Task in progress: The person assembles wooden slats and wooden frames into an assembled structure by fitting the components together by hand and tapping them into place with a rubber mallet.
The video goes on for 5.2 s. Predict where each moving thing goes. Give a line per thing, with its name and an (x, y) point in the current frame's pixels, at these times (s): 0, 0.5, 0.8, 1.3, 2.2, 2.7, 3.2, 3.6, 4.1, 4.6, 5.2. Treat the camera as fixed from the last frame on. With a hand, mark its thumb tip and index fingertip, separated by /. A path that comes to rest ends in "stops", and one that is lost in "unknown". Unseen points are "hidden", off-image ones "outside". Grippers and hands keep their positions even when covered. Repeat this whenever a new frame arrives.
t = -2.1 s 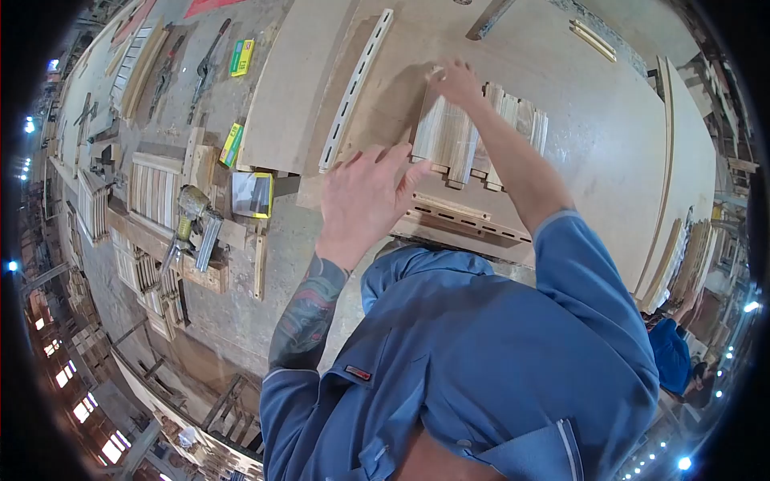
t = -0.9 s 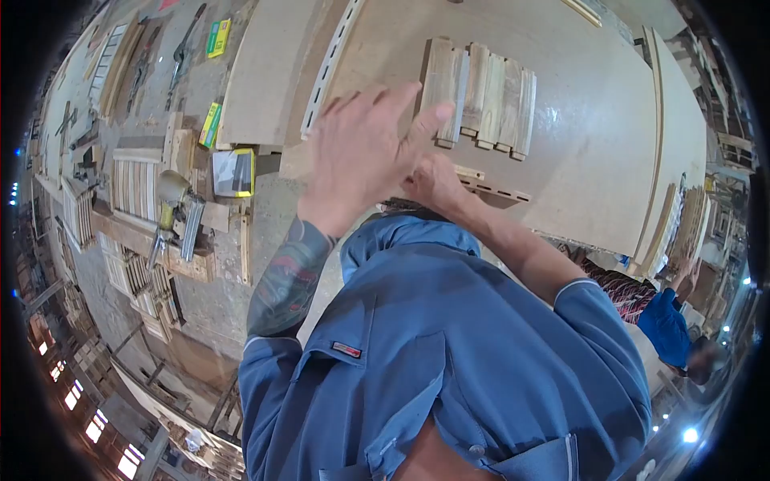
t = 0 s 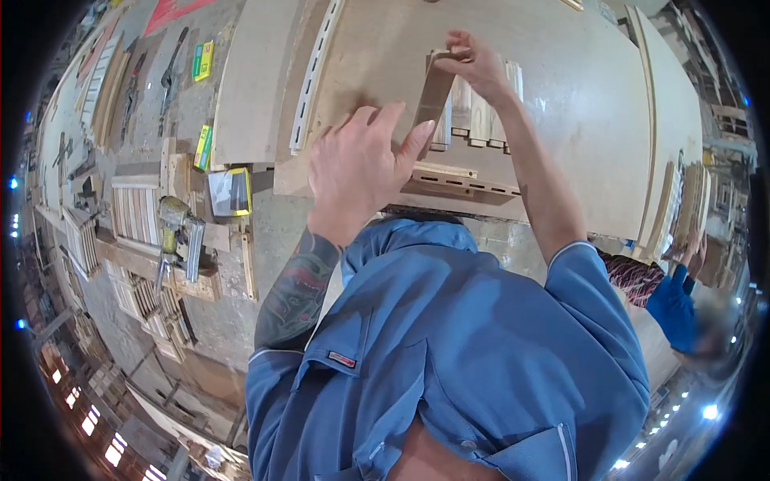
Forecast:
brown wooden slat: (434, 99) (439, 140) (435, 155) (427, 167) (458, 152) (426, 152) (418, 164) (412, 173) (429, 198) (424, 186) (423, 157)
grey-white wooden slat: (444, 120) (444, 120) (444, 120) (444, 120) (444, 120) (444, 120) (444, 120) (444, 120) (444, 99) (431, 97) (431, 97)
left hand: (427, 131)/(397, 110) (414, 127)/(397, 112) (407, 121)/(396, 109) (413, 123)/(405, 115) (474, 131)/(461, 100) (440, 169)/(433, 146) (432, 189)/(427, 173) (429, 189)/(421, 172) (402, 191)/(406, 175) (401, 199)/(411, 177) (407, 200)/(417, 176)
right hand: (437, 61)/(445, 40) (427, 149)/(426, 138) (429, 165)/(429, 152) (420, 177)/(417, 162) (458, 189)/(459, 173) (415, 181)/(411, 164) (416, 184)/(410, 173) (412, 181)/(413, 173) (421, 140)/(434, 108) (448, 37)/(459, 32) outside

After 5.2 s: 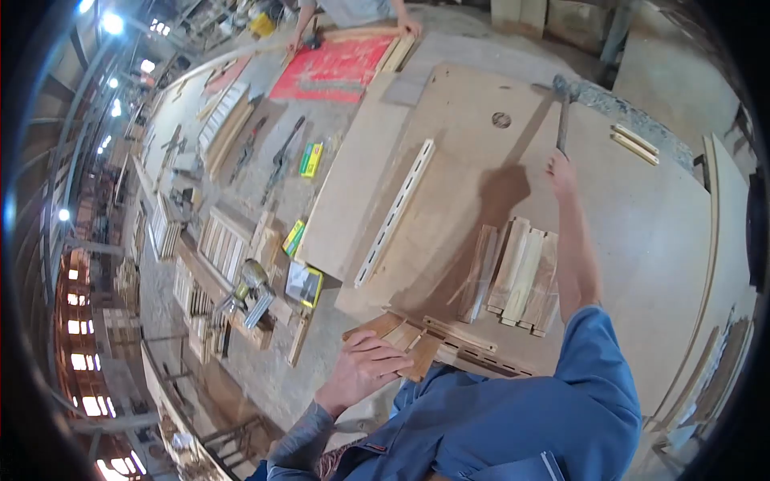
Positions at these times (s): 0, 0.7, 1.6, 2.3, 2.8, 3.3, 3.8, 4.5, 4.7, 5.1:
grey-white wooden slat: (479, 274) (479, 274) (479, 274) (479, 274) (479, 274) (479, 274) (462, 265) (481, 336) (462, 345) hidden
rubber mallet: (563, 111) (455, 464) (433, 431) (433, 416) (607, 299) (617, 250) stops
left hand: (399, 375)/(409, 364) (398, 363)/(404, 353) (402, 366)/(402, 348) (402, 367)/(404, 354) (424, 347)/(423, 330) (440, 335)/(424, 310) (442, 332)/(429, 313) (439, 346)/(424, 314) (437, 350)/(423, 318) (487, 375)/(481, 352)
right hand: (548, 151)/(547, 157) (464, 447)/(463, 445) (425, 410)/(447, 405) (419, 411)/(441, 400) (595, 304)/(597, 301) (524, 253)/(535, 247) (459, 286)/(480, 269) (463, 348)/(466, 340) (450, 357)/(453, 353) (452, 358)/(452, 353)

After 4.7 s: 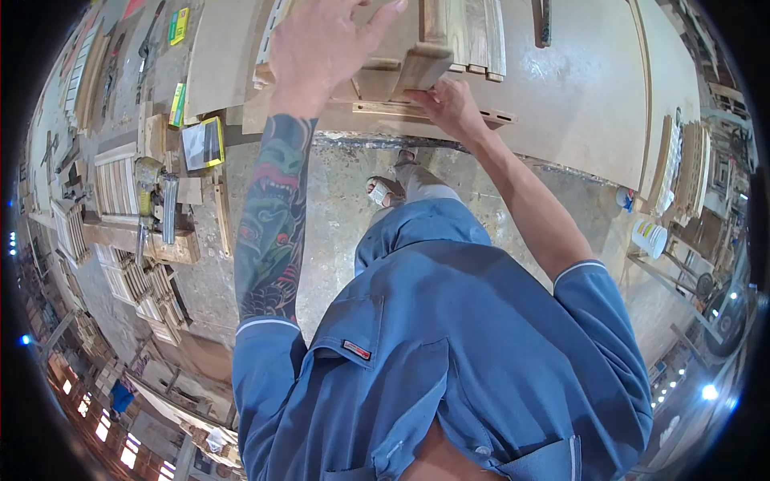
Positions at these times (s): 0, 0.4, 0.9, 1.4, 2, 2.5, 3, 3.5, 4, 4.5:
knotted brown wooden slat: (436, 19) (436, 19) (424, 11) (454, 5) (511, 5) (509, 10) (497, 6) (488, 3) (497, 1) (507, 4)
left hand: (405, 12)/(365, 4) (488, 38)/(460, 30) (488, 28)/(456, 29) (483, 33)/(451, 18) stops
right hand: (412, 95)/(412, 92) (415, 98)/(413, 89) (414, 52)/(418, 25) (480, 41)/(457, 42) (522, 58)/(497, 39) (523, 60)/(503, 47) (514, 57)/(503, 51) (504, 59)/(493, 51) (513, 50)/(495, 52) (504, 50)/(485, 46)

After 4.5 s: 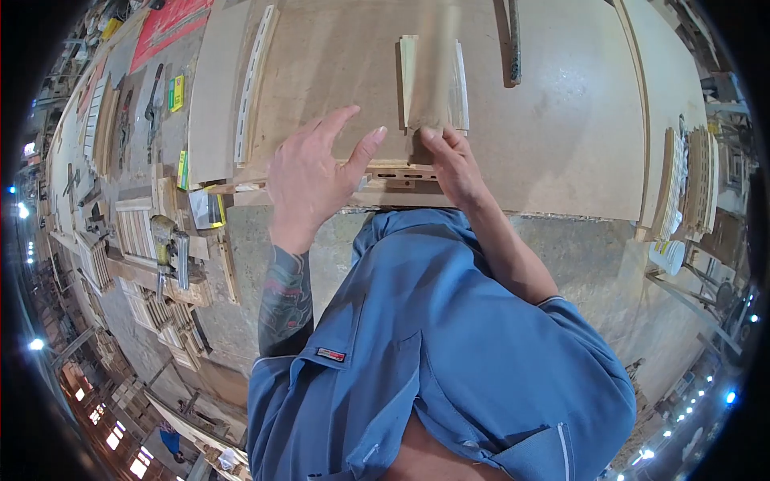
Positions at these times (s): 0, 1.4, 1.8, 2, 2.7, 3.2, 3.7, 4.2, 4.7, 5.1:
knotted brown wooden slat: (433, 66) (478, 111) (457, 118) (444, 133) (283, 427) (314, 464) (306, 478) outside outside outside
left hand: (381, 134)/(352, 115) (353, 117)/(344, 95) (345, 108)/(336, 91) (263, 139)/(245, 99) (262, 432)/(260, 423) (304, 468)/(299, 461) (299, 480)/(298, 476) outside outside outside
right hand: (429, 125)/(413, 122) (439, 117)/(420, 104) (408, 120)/(400, 114) (371, 152)/(368, 135) (283, 435)/(266, 434) (317, 456)/(318, 450) (282, 463)/(283, 460) outside/(309, 480) (304, 479)/(305, 477) outside

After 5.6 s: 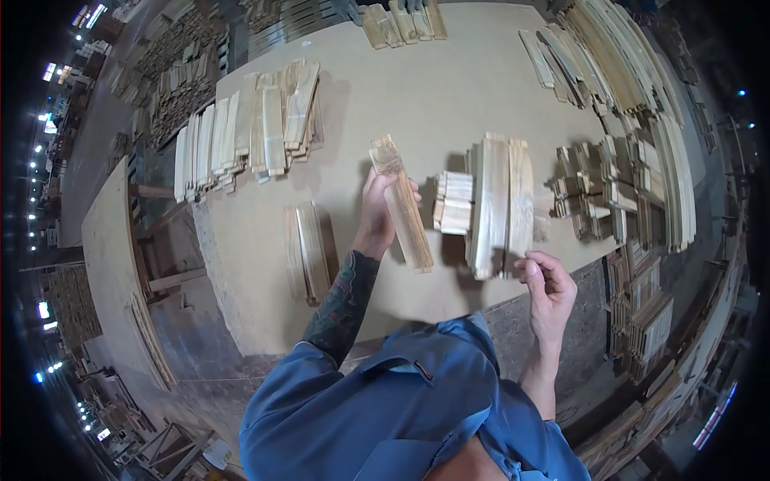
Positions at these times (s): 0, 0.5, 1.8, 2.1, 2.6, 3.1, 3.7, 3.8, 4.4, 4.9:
knotted brown wooden slat: (402, 204) (398, 125) (395, 119) (389, 121) (388, 123) (392, 154) (390, 206) (390, 217) (387, 305) (418, 394)
pale wooden slat with a stripe: (300, 106) (300, 106) (300, 106) (300, 106) (300, 106) (300, 106) (364, 134) (369, 144) (399, 236) (436, 343)
left hand: (391, 174)/(398, 166) (397, 95)/(400, 100) (392, 91)/(397, 99) (382, 92)/(392, 99) (382, 92)/(392, 100) (382, 127)/(389, 126) (348, 128)/(370, 127) (346, 131)/(370, 129) (388, 279)/(393, 261) (432, 373)/(439, 364)
right hand: (529, 265)/(527, 254) (495, 203)/(495, 197) (496, 204)/(496, 198) (495, 204)/(495, 199) (494, 204)/(495, 198) (391, 210)/(414, 173) (361, 173)/(359, 171) (369, 187)/(365, 182) (435, 319)/(440, 305) (451, 411)/(459, 405)

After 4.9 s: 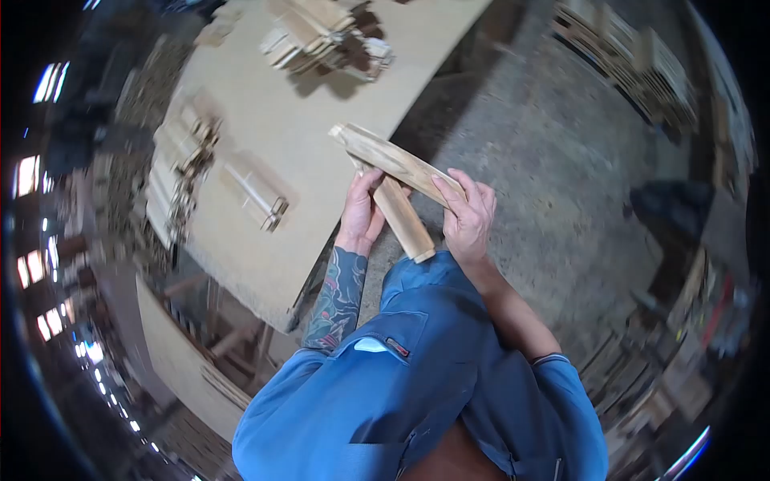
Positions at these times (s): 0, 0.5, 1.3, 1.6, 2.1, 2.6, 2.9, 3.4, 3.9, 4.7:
knotted brown wooden slat: (397, 212) (373, 231) hidden hidden hidden hidden hidden hidden hidden hidden
pale greenish wooden slat: hidden hidden hidden hidden (639, 411) (639, 411) (639, 411) (639, 411) (648, 410) (655, 430)
pale wooden slat with a stripe: (397, 164) (484, 237) (603, 383) (611, 406) (616, 430) (628, 426) (634, 412) hidden hidden hidden
left hand: (375, 168)/(388, 161) (369, 221)/(376, 219) (634, 399)/(640, 386) (638, 404)/(637, 402) (633, 434)/(633, 431) (662, 428)/(664, 426) (660, 436)/(658, 434) (651, 436)/(653, 430) stops
right hand: (449, 202)/(436, 177) (513, 301)/(519, 284) (596, 423)/(602, 419) (618, 435)/(617, 435) (629, 438)/(629, 433) (638, 427)/(637, 426) (641, 419)/(641, 417) (639, 419)/(642, 417) (641, 407)/(642, 411) (637, 429)/(635, 427)

